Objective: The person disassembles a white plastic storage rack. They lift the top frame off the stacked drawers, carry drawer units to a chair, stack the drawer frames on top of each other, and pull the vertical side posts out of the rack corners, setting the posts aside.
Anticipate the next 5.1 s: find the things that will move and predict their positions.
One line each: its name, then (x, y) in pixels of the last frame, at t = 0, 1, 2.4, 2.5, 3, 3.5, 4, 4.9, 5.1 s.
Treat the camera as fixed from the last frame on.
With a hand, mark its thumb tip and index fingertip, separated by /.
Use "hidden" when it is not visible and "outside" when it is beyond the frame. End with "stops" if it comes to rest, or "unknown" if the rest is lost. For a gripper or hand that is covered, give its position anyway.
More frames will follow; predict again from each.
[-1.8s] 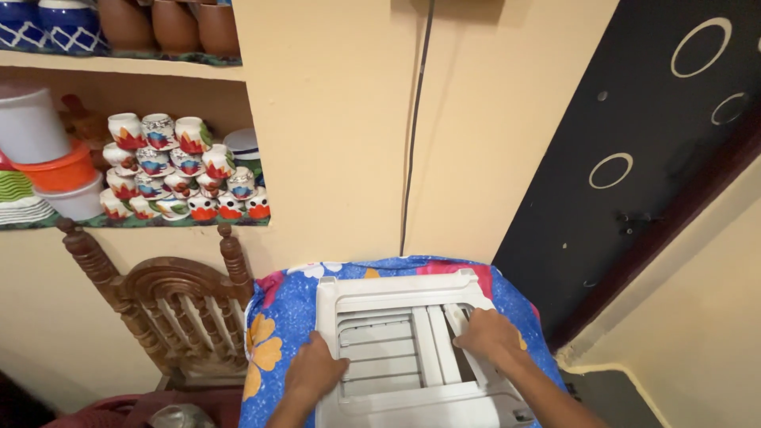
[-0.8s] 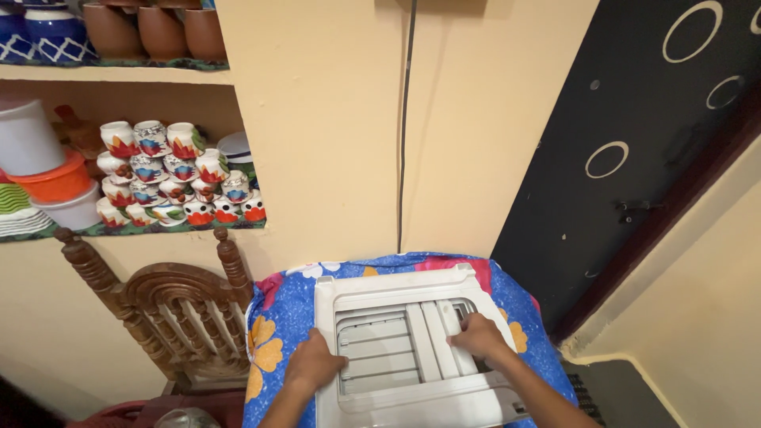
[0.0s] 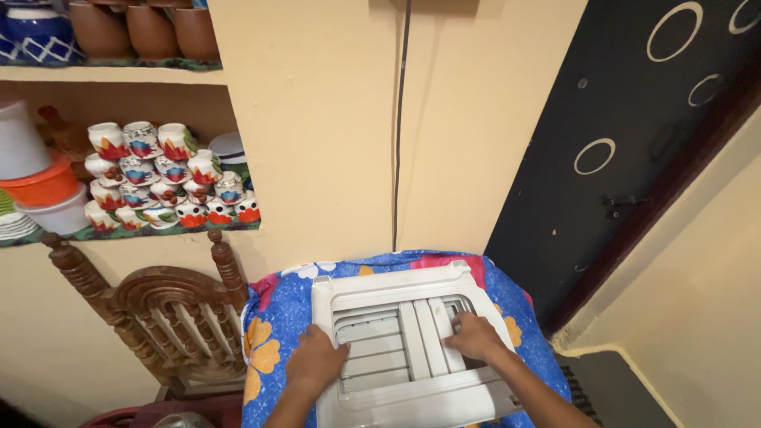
white plastic post: (446, 335) (452, 343) (461, 336) stops
left hand: (348, 346)/(312, 332) (459, 352)/(435, 325) outside outside unknown
right hand: (445, 343)/(457, 323) (499, 404)/(483, 328) outside outside unknown

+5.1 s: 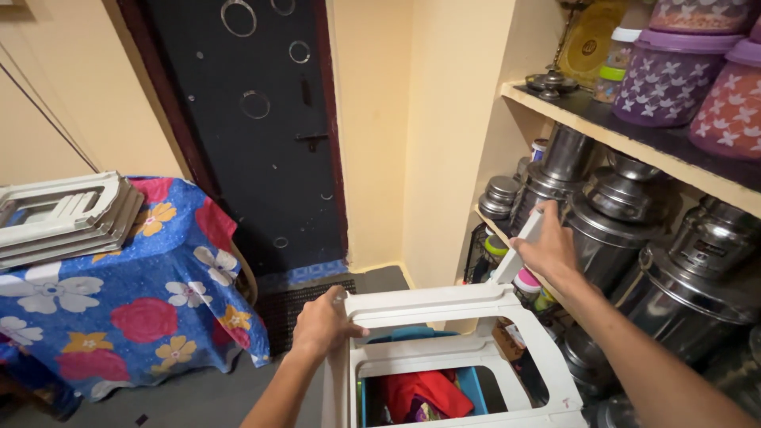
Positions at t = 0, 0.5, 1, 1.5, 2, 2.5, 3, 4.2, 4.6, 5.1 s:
right hand: (513, 241)/(536, 211) (499, 247)/(513, 210) (490, 272)/(505, 263) (489, 274)/(509, 268) stops

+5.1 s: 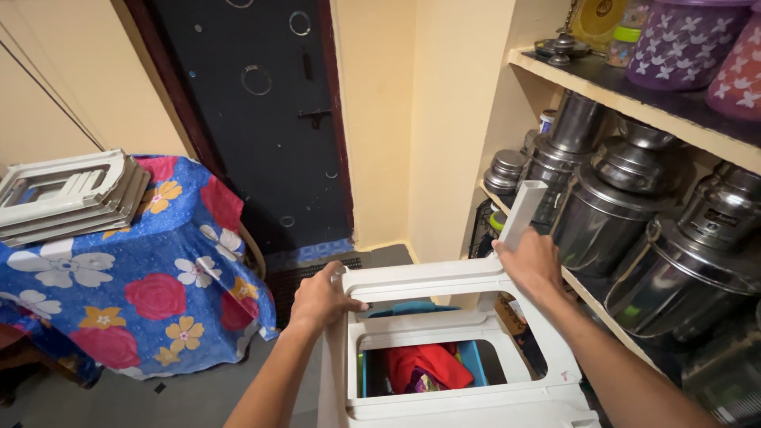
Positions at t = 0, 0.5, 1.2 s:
white plastic post: (518, 219) (525, 215) (538, 207)
right hand: (496, 245)/(515, 242) (500, 242)/(511, 239) (506, 228)/(526, 225)

